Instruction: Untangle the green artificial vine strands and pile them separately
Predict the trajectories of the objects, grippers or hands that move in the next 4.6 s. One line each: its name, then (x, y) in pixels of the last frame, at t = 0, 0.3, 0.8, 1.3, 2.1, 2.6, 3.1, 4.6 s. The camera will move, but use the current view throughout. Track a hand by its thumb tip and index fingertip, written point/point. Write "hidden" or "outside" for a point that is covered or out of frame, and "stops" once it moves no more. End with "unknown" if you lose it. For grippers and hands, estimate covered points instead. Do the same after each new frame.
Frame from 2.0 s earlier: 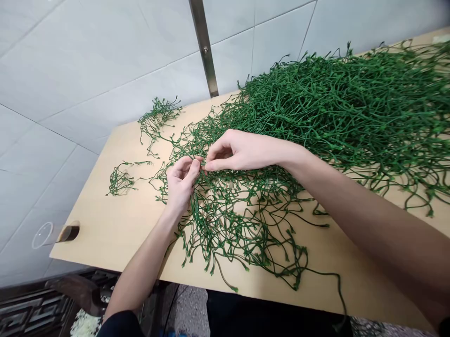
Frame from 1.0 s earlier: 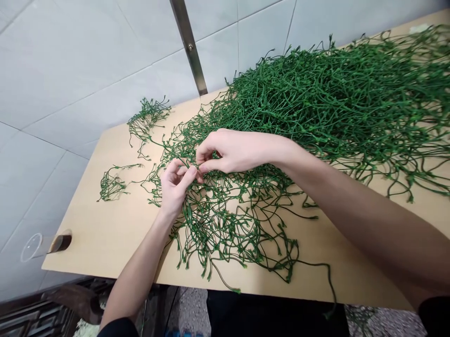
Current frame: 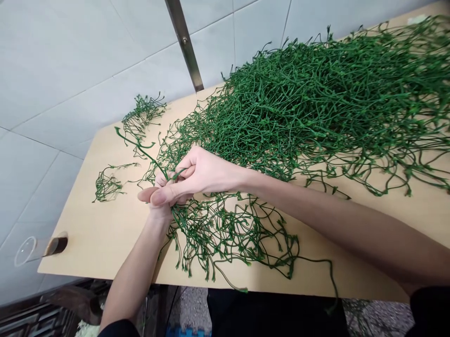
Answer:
bunch of green artificial vine strands: (180, 210) (179, 209) (184, 207) (188, 203) (188, 205) (187, 207) (185, 208) (179, 213)
left hand: (151, 189)/(167, 193) (151, 187)/(161, 198) (165, 151)/(182, 169) (179, 156)/(189, 158) (192, 163)/(186, 165) (195, 166)/(188, 173) (176, 168)/(184, 198) (163, 193)/(178, 195)
right hand: (155, 217)/(195, 192) (141, 212)/(196, 181) (190, 135)/(204, 138) (191, 175)/(193, 177) (199, 168)/(194, 171) (198, 168)/(200, 178) (190, 172)/(207, 183) (164, 210)/(208, 172)

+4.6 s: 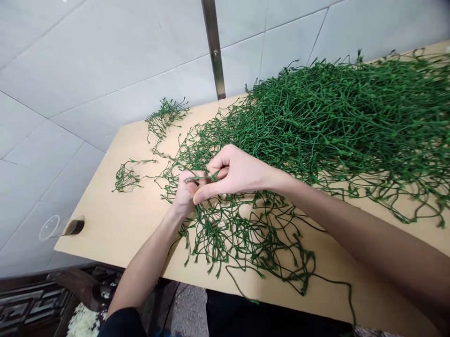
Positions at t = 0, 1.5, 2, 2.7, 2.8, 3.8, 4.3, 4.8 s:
bunch of green artificial vine strands: (202, 210) (210, 219) (212, 213) (213, 205) (213, 205) (214, 194) (220, 193) (220, 195)
left hand: (193, 188)/(198, 193) (199, 186)/(207, 198) (213, 184)/(186, 191) (196, 154)/(210, 149) (195, 154)/(209, 148) (207, 160)/(208, 159) (219, 171)/(204, 171) (222, 177)/(209, 167)
right hand: (191, 205)/(233, 175) (201, 207)/(234, 189) (202, 192)/(239, 164) (218, 172)/(220, 177) (217, 179)/(216, 181) (217, 173)/(219, 177) (231, 170)/(228, 171) (216, 180)/(227, 179)

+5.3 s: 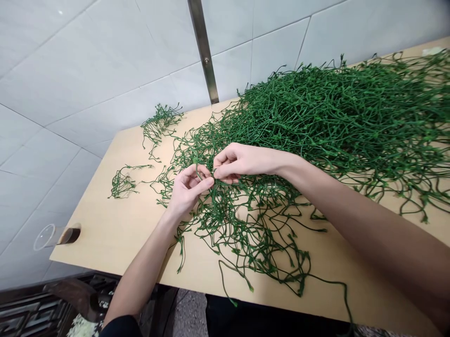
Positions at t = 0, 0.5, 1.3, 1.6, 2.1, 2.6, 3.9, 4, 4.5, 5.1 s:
bunch of green artificial vine strands: (214, 198) (217, 198) (230, 204) (242, 205) (236, 200) (238, 203) (243, 211) (243, 211) (228, 199) (235, 202)
left hand: (214, 180)/(209, 176) (217, 178)/(209, 176) (243, 178)/(220, 183) (255, 169)/(242, 182) (234, 161)/(232, 181) (250, 177)/(242, 173) (265, 206)/(239, 187) (262, 200)/(231, 185) (234, 173)/(233, 169) (248, 178)/(239, 173)
right hand: (214, 179)/(226, 183) (222, 175)/(223, 184) (240, 178)/(250, 189) (247, 168)/(263, 193) (260, 161)/(264, 165) (251, 175)/(258, 184) (245, 206)/(274, 200) (248, 199)/(286, 188) (269, 159)/(273, 168) (245, 189)/(248, 180)

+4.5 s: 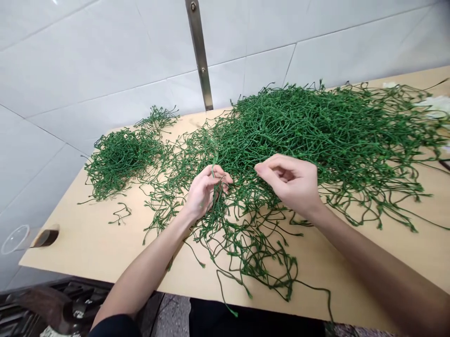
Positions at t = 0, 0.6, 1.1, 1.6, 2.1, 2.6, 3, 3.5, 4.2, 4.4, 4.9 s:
bunch of green artificial vine strands: (217, 204) (223, 207) (225, 209) (227, 207) (232, 210) (234, 219) (224, 212) (223, 206) (223, 205) (223, 205) (226, 210)
left hand: (223, 179)/(222, 176) (236, 185)/(227, 179) (243, 193)/(234, 181) (242, 188)/(230, 185) (242, 189)/(229, 192) (243, 210)/(230, 200) (240, 206)/(210, 191) (233, 180)/(227, 175) (231, 178)/(230, 176) (234, 180)/(235, 176) (241, 188)/(235, 186)
right hand: (255, 168)/(258, 177) (232, 195)/(236, 186) (238, 193)/(233, 189) (245, 186)/(232, 187) (245, 188)/(241, 192) (235, 216)/(246, 215) (235, 209)/(279, 198) (250, 173)/(250, 175) (244, 186)/(244, 191) (241, 192)/(241, 193) (240, 190)/(240, 192)

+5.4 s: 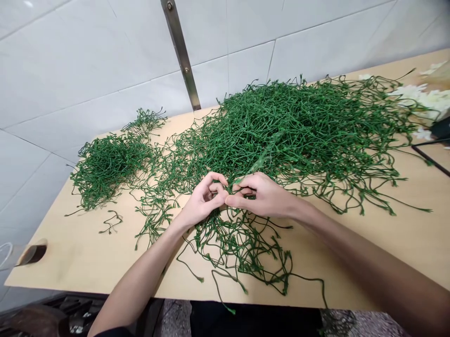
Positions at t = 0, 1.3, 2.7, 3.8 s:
bunch of green artificial vine strands: (218, 212) (216, 223) (210, 206) (220, 206)
left hand: (231, 193)/(225, 187) (226, 215)/(212, 203) (218, 177)/(213, 179) (223, 184)/(225, 185)
right hand: (222, 203)/(250, 201) (221, 224)/(253, 202) (232, 178)/(231, 167) (231, 179)/(214, 162)

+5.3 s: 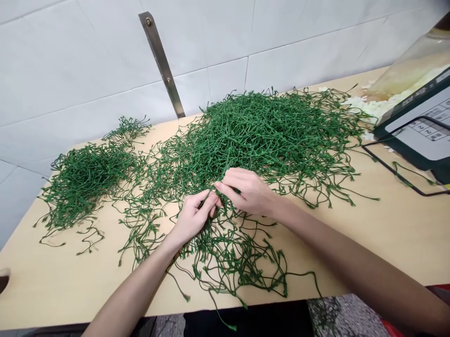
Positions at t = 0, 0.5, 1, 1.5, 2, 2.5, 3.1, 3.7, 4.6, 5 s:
bunch of green artificial vine strands: (210, 223) (206, 220) (206, 216) (203, 222) (199, 215) (207, 219) (211, 214) (214, 213) (211, 222) (211, 221)
left hand: (218, 194)/(219, 209) (214, 192)/(217, 204) (212, 188)/(218, 192) (224, 204)/(213, 194) (204, 189)/(213, 186) (209, 191)/(213, 179) (216, 197)/(212, 197) (222, 204)/(212, 196) (223, 206)/(216, 205) (220, 206)/(213, 205)
right hand: (218, 185)/(227, 197) (285, 110)/(296, 139) unknown

